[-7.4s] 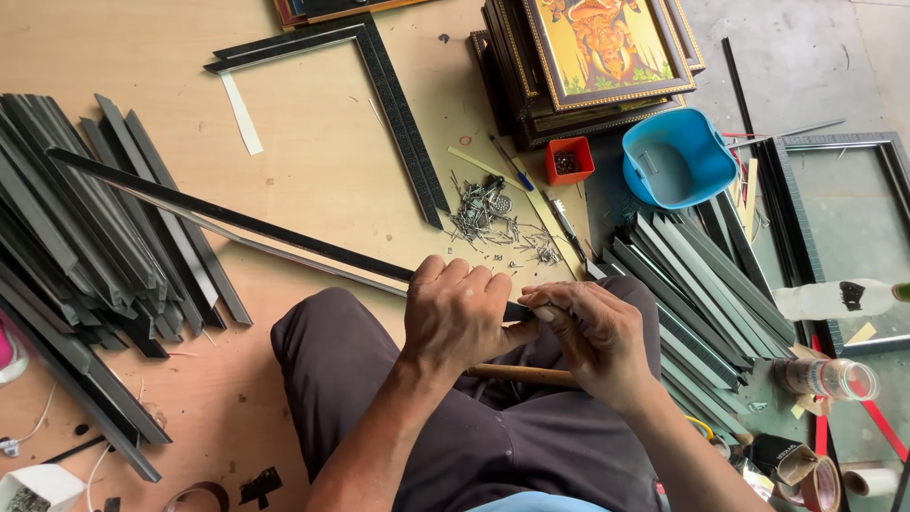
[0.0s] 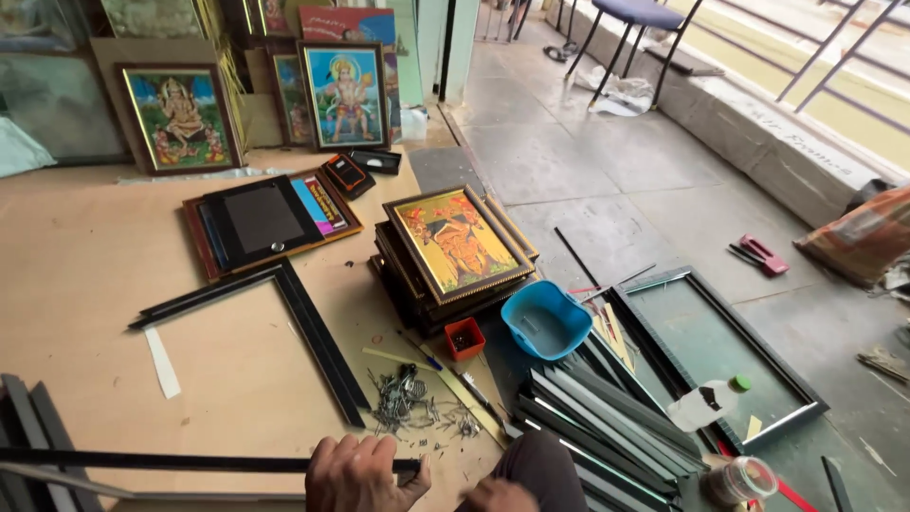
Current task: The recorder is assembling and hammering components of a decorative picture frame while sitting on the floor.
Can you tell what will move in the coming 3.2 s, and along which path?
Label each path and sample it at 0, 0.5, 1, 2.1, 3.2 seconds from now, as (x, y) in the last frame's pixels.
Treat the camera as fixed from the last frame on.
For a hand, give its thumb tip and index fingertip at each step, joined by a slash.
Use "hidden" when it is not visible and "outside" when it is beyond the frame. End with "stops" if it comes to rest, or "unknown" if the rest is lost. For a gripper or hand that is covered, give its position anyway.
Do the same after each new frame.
wooden-handled hammer: hidden hidden (507, 488) (517, 439) (505, 446)
left hand: (426, 454)/(387, 463) (420, 456)/(381, 466) (423, 449)/(381, 460) (438, 434)/(385, 454) (445, 451)/(392, 453)

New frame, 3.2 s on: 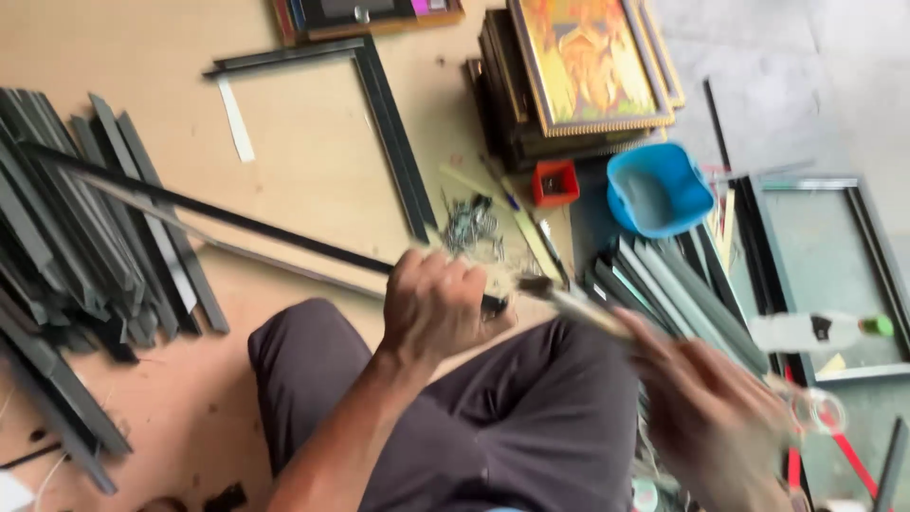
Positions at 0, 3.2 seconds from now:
black rectangular picture frame: (263, 242) (363, 232)
wooden-handled hammer: (590, 313) (478, 385)
left hand: (528, 298)/(465, 278) (74, 126)/(103, 156)
right hand: (657, 361)/(655, 322) (551, 344)/(572, 305)

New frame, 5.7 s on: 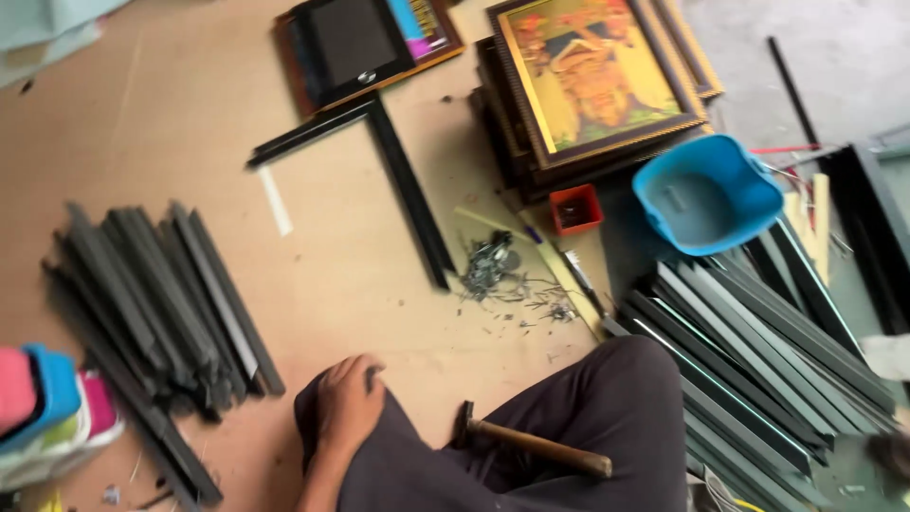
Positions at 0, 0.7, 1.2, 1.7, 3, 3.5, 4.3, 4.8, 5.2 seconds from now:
black L-shaped frame half: (387, 121) (387, 121) (345, 134) (312, 248) (643, 246) (228, 244) (70, 307) (87, 250) (226, 336)
black L-shaped frame half: (375, 129) (375, 129) (338, 141) (303, 256) (569, 230) (509, 315) (449, 400) (344, 396) (369, 426)
left hand: (378, 375)/(376, 364) (411, 364)/(406, 356) (414, 350)/(400, 332) (398, 322)/(402, 313) outside/(494, 468) (305, 317)/(268, 261) outside (11, 300)/outside (299, 318)/(328, 311)
right hand: (837, 366)/(837, 341) (425, 298)/(429, 269) (426, 269)/(435, 216) (394, 386)/(423, 326) (734, 151)/(726, 150) unknown

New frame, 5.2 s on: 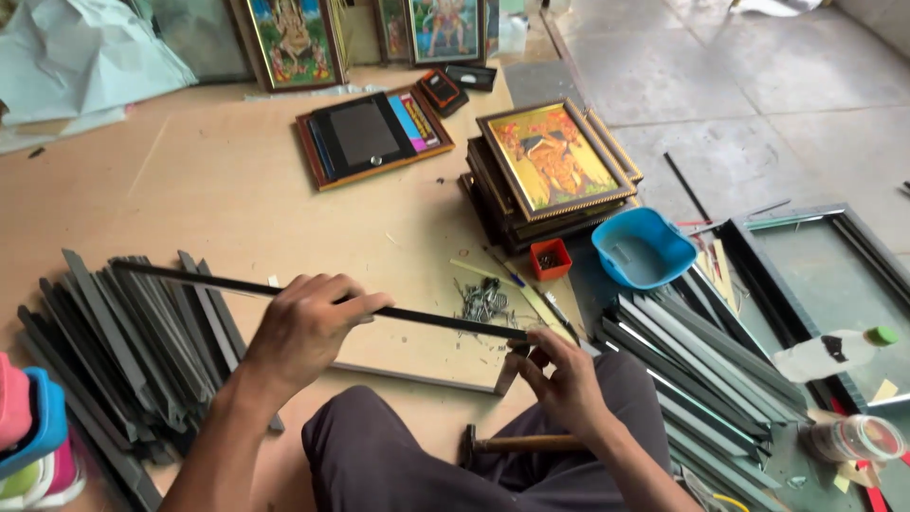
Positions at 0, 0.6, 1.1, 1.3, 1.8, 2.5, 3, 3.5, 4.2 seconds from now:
black L-shaped frame half: (320, 300) (354, 301) (364, 301) (370, 302) (369, 305) (351, 317) (350, 315) stops
black L-shaped frame half: (434, 381) (418, 364) (426, 366) (431, 363) (434, 367) (360, 363) (366, 360) stops
left hand: (357, 308)/(384, 300) (390, 310)/(414, 301) (397, 311)/(416, 301) (400, 313)/(417, 301) (397, 315)/(418, 306) (514, 346)/(516, 325) stops
right hand: (513, 362)/(516, 341) (516, 349)/(518, 318) (524, 340)/(522, 317) (527, 340)/(524, 318) (530, 346)/(526, 322) (529, 343)/(525, 334) (538, 330)/(531, 326) (538, 330)/(529, 324) (527, 329)/(524, 318)

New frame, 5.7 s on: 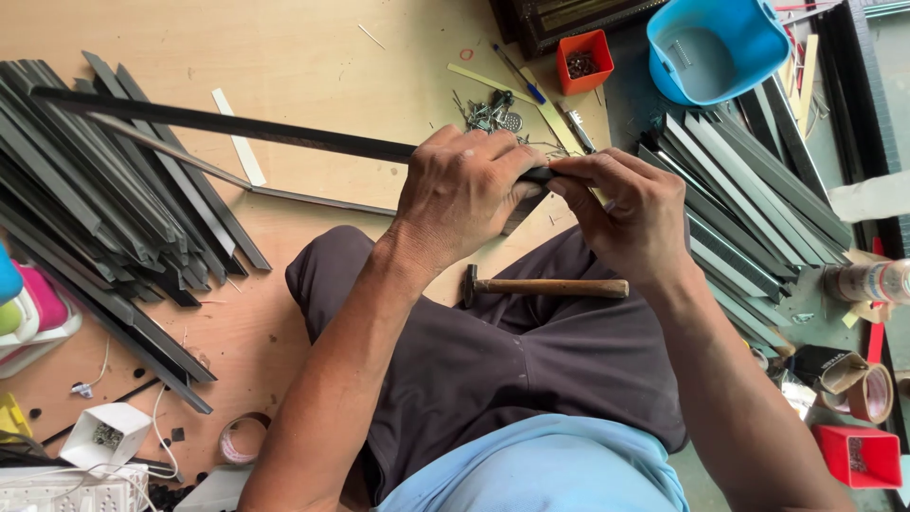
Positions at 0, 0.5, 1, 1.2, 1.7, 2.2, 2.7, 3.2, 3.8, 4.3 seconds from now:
black L-shaped frame half: (291, 135) (291, 136) (288, 151) (300, 156) (311, 151) (288, 166) (286, 166) (275, 159) stops
black L-shaped frame half: (334, 203) (338, 199) (346, 170) (368, 154) (399, 141) (361, 169) (333, 198) stops
small metal nail: hidden hidden hidden hidden hidden (547, 151) (570, 149) (540, 186) (525, 189) hidden
left hand: (539, 188)/(533, 160) (569, 189)/(499, 174) (554, 183)/(489, 188) (552, 194)/(486, 206) (551, 191)/(477, 216) (548, 201)/(484, 214) (554, 200)/(489, 205) (556, 193)/(490, 198) (559, 197)/(488, 199) (560, 200)/(488, 196)
right hand: (556, 183)/(553, 164) (552, 180)/(552, 160) (546, 166)/(545, 161) (534, 158)/(537, 153) (528, 152)/(531, 148) (544, 152)/(551, 140) (584, 150)/(578, 139) (563, 184)/(557, 175) (539, 188)/(536, 181) (533, 193)/(532, 189)

